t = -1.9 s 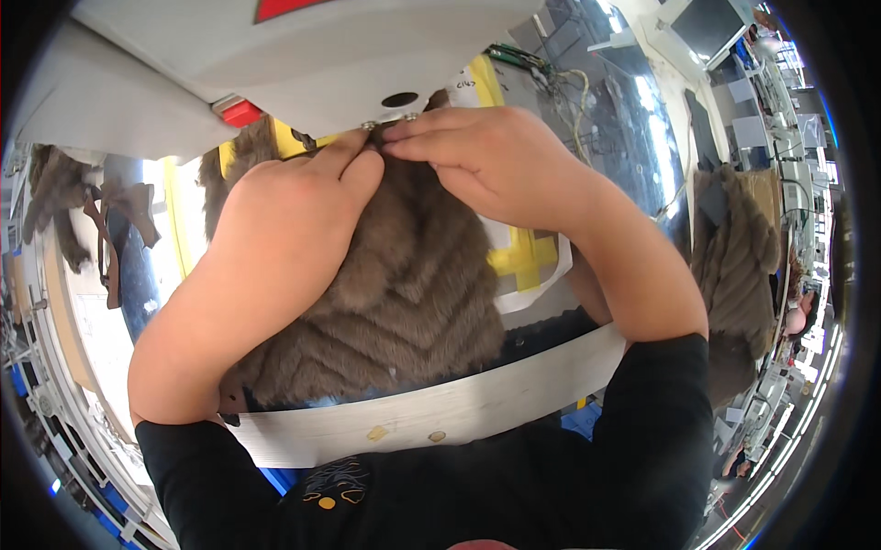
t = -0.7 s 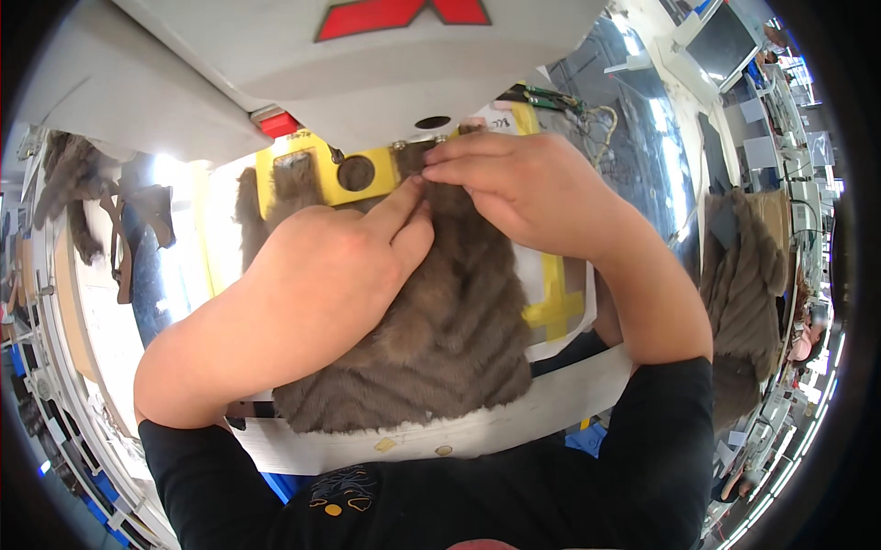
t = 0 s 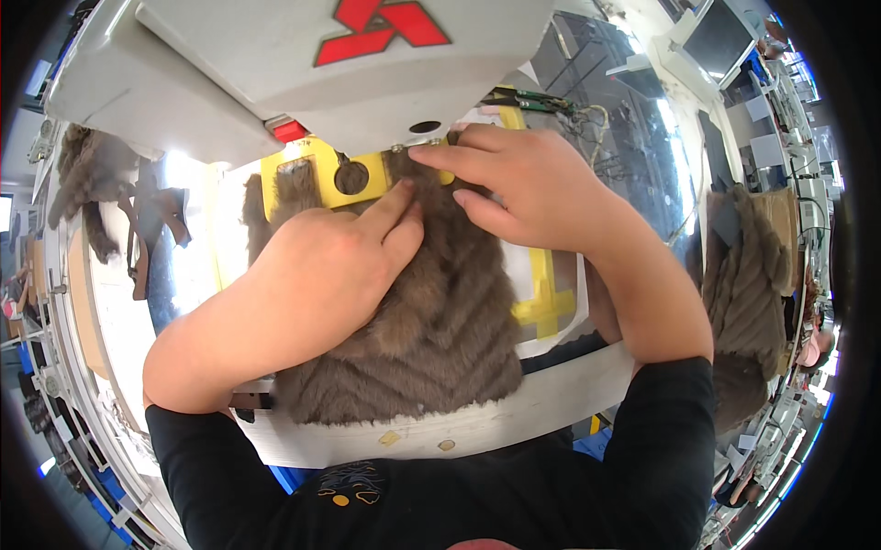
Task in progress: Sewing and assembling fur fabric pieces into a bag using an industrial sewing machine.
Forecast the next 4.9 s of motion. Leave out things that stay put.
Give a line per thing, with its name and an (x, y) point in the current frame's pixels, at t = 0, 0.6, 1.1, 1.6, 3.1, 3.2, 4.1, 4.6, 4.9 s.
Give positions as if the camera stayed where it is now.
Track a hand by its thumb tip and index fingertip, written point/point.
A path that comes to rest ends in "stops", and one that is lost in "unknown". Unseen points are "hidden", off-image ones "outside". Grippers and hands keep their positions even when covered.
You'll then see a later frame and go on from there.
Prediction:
brown fur bag panel with handle: (413, 291) (484, 274) (490, 298) (469, 349) (450, 380) (452, 382) (466, 398) (517, 437) (584, 408)
left hand: (364, 267)/(397, 213) (440, 343)/(445, 294) (435, 349)/(420, 327) (420, 380)/(387, 344) (404, 332)/(350, 292) (410, 341)/(358, 297) (346, 367)/(350, 348) (357, 436)/(365, 461) (330, 399)/(320, 378)
right hand: (469, 192)/(434, 166) (545, 220)/(517, 205) (567, 285)/(573, 284) (531, 336)/(534, 310) (533, 308)/(556, 260) (540, 318)/(565, 277) (643, 391)/(727, 322) (634, 465)/(624, 454) (709, 374)/(729, 384)

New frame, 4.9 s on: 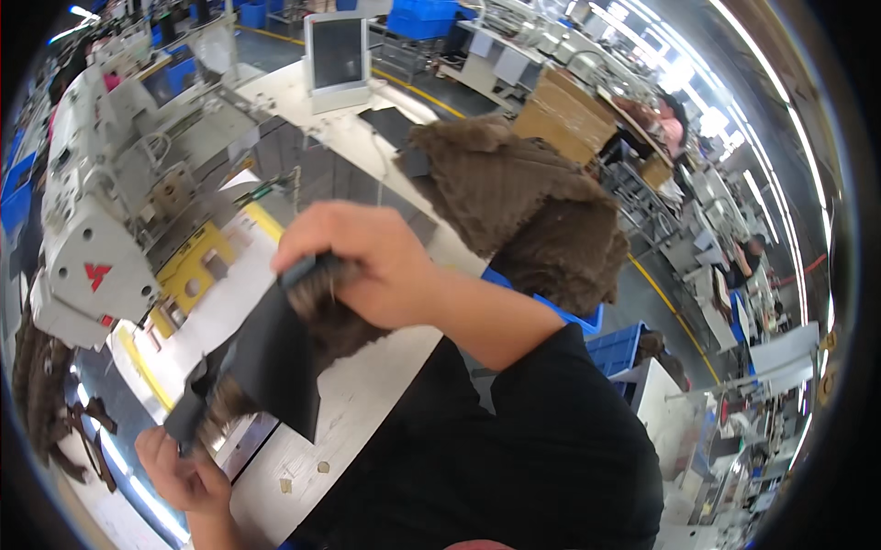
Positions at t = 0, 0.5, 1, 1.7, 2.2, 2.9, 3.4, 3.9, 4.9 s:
brown fur bag panel with handle: (282, 357) (487, 141) (484, 172) (449, 169) hidden hidden hidden hidden (473, 159)
brown fur panel with black strips: hidden hidden hidden hidden outside outside outside outside (112, 478)
left hand: (193, 444)/(174, 426) (214, 394)/(203, 378) (232, 395)/(220, 382) (245, 394)/(233, 387) outside outside outside outside unknown
right hand: (320, 270)/(283, 264) (537, 60)/(526, 42) (487, 127)/(488, 116) (421, 138)/(390, 113) (312, 258)/(291, 255) (317, 260)/(301, 259) (315, 267)/(303, 265) (316, 269)/(305, 267) (241, 401)/(189, 352)

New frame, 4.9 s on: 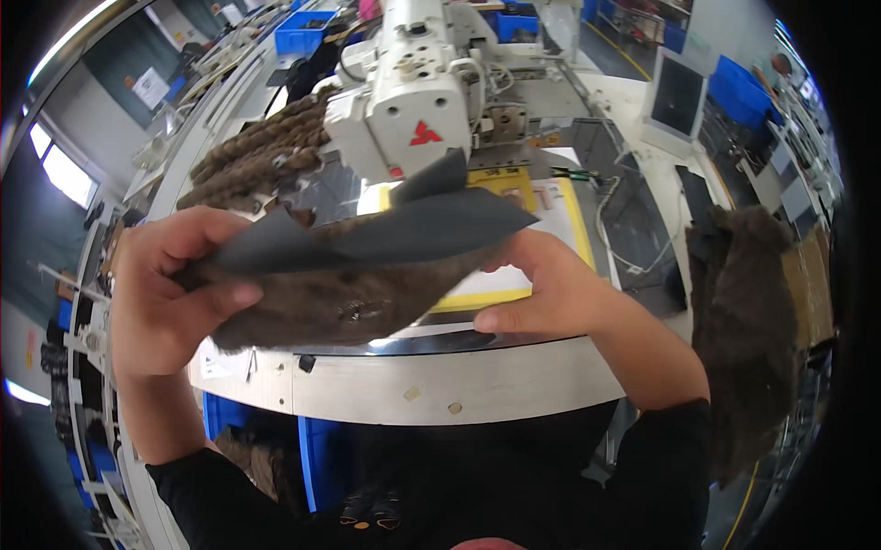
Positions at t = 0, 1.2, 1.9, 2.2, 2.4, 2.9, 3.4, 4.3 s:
brown fur panel with black strips: (351, 282) (482, 346) (483, 366) (483, 370) (485, 371) (497, 352) (505, 332) (498, 327)
left hand: (254, 294)/(249, 247) (442, 242)/(448, 241) (443, 261)/(447, 268) (425, 223)/(421, 236) (410, 217)/(399, 232) (417, 188)/(410, 184) (404, 184)/(403, 180) (438, 297)/(426, 294)
right hand: (479, 317)/(464, 251) (509, 253)/(498, 233) (514, 276)/(517, 273) (534, 231)/(536, 234) (554, 221)/(566, 230) (556, 200)/(568, 207) (550, 163)/(556, 175) (562, 266)/(567, 243)

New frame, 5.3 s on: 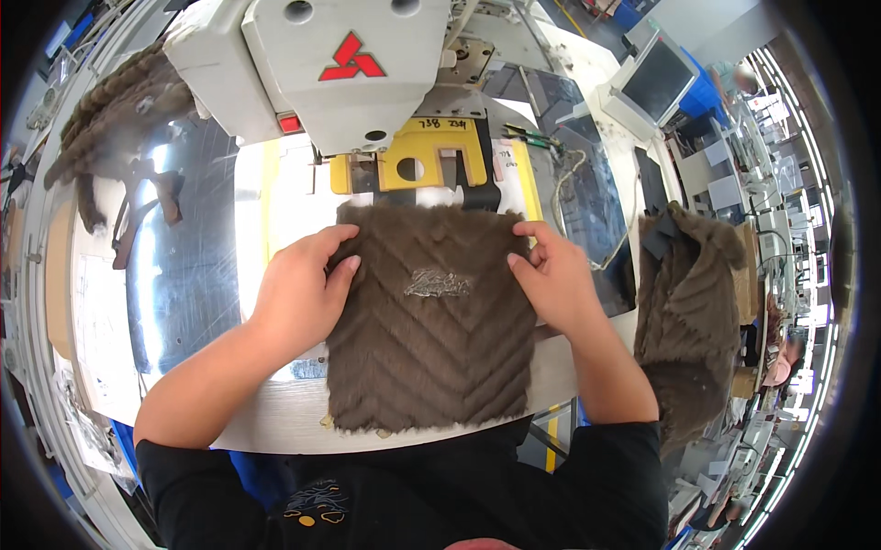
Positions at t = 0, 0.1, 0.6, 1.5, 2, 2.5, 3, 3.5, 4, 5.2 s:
brown fur panel with black strips: (432, 319) (431, 307) (421, 297) (424, 296) (426, 293) (425, 275) (428, 281) (436, 290) (412, 295) (421, 286)
left hand: (349, 263)/(347, 236) (346, 251)/(344, 222) (331, 239)/(328, 211) (334, 240)/(324, 205) (336, 239)/(329, 209) (330, 216)/(330, 191) (329, 212)/(322, 197) (338, 220)/(333, 209) (314, 216)/(321, 194) (317, 210)/(323, 190)
right hand: (513, 261)/(517, 233) (510, 247)/(513, 221) (501, 193)/(504, 183) (508, 132)/(510, 132) (505, 237)/(506, 213) (498, 199)/(501, 173) (504, 199)/(501, 161) (509, 205)/(506, 182) (493, 202)/(494, 186) (503, 195)/(497, 176)

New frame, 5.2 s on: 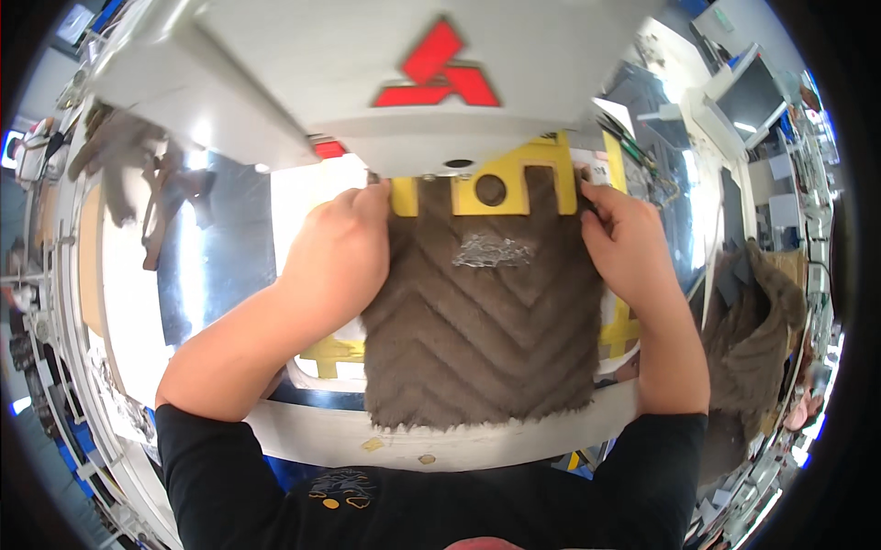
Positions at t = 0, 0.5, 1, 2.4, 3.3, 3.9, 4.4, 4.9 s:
brown fur panel with black strips: (485, 300) (484, 289) (493, 278) (508, 361) stops
braided brown fur handle: hidden (120, 131) (132, 121) (314, 365) (640, 401) (640, 413) (521, 391) (611, 328)
left hand: (373, 215)/(380, 189) (355, 184)/(353, 168) (158, 117)/(160, 94) (430, 289)/(440, 246) (377, 279)/(359, 246) (373, 285)/(359, 259) (407, 303)/(399, 270) (416, 303)/(414, 228)
right hand: (593, 215)/(587, 189) (595, 209)/(593, 181) (587, 203)/(585, 180) (596, 308)/(597, 267) (690, 294)/(708, 235) (708, 295)/(712, 259) (597, 319)/(608, 247) (643, 262)/(642, 236)

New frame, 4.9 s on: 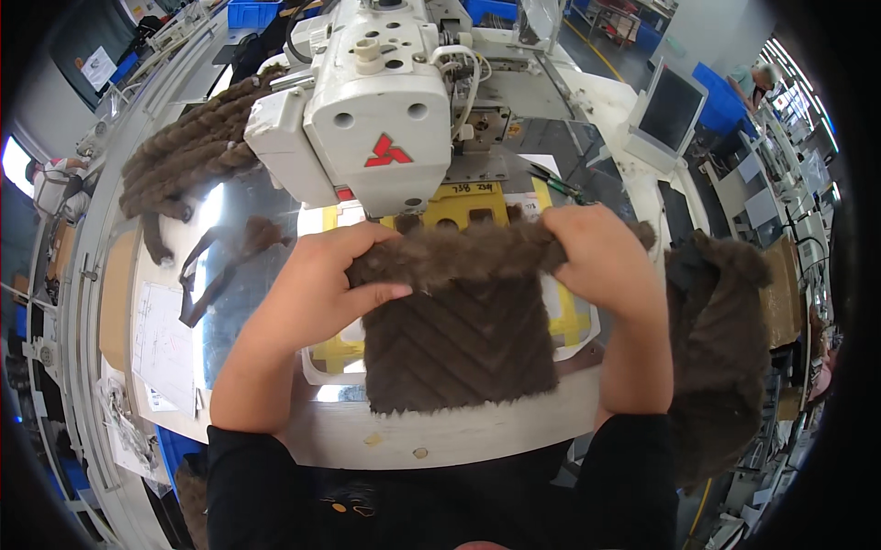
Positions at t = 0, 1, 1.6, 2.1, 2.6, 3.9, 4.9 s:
braided brown fur handle: (482, 252) (498, 314) (476, 338) (492, 327) (486, 316) (513, 306) (462, 310)
left hand: (394, 296)/(389, 246) (449, 364)/(450, 320) (430, 355)/(448, 324) (417, 349)/(429, 345) (426, 347)/(434, 331) (432, 322)/(446, 305) (423, 327)/(422, 292)
right hand: (559, 255)/(551, 235) (491, 329)/(457, 305) (478, 350)/(462, 336) (466, 353)/(472, 343) (458, 348)/(466, 335) (446, 338)/(445, 314) (442, 342)/(456, 288)

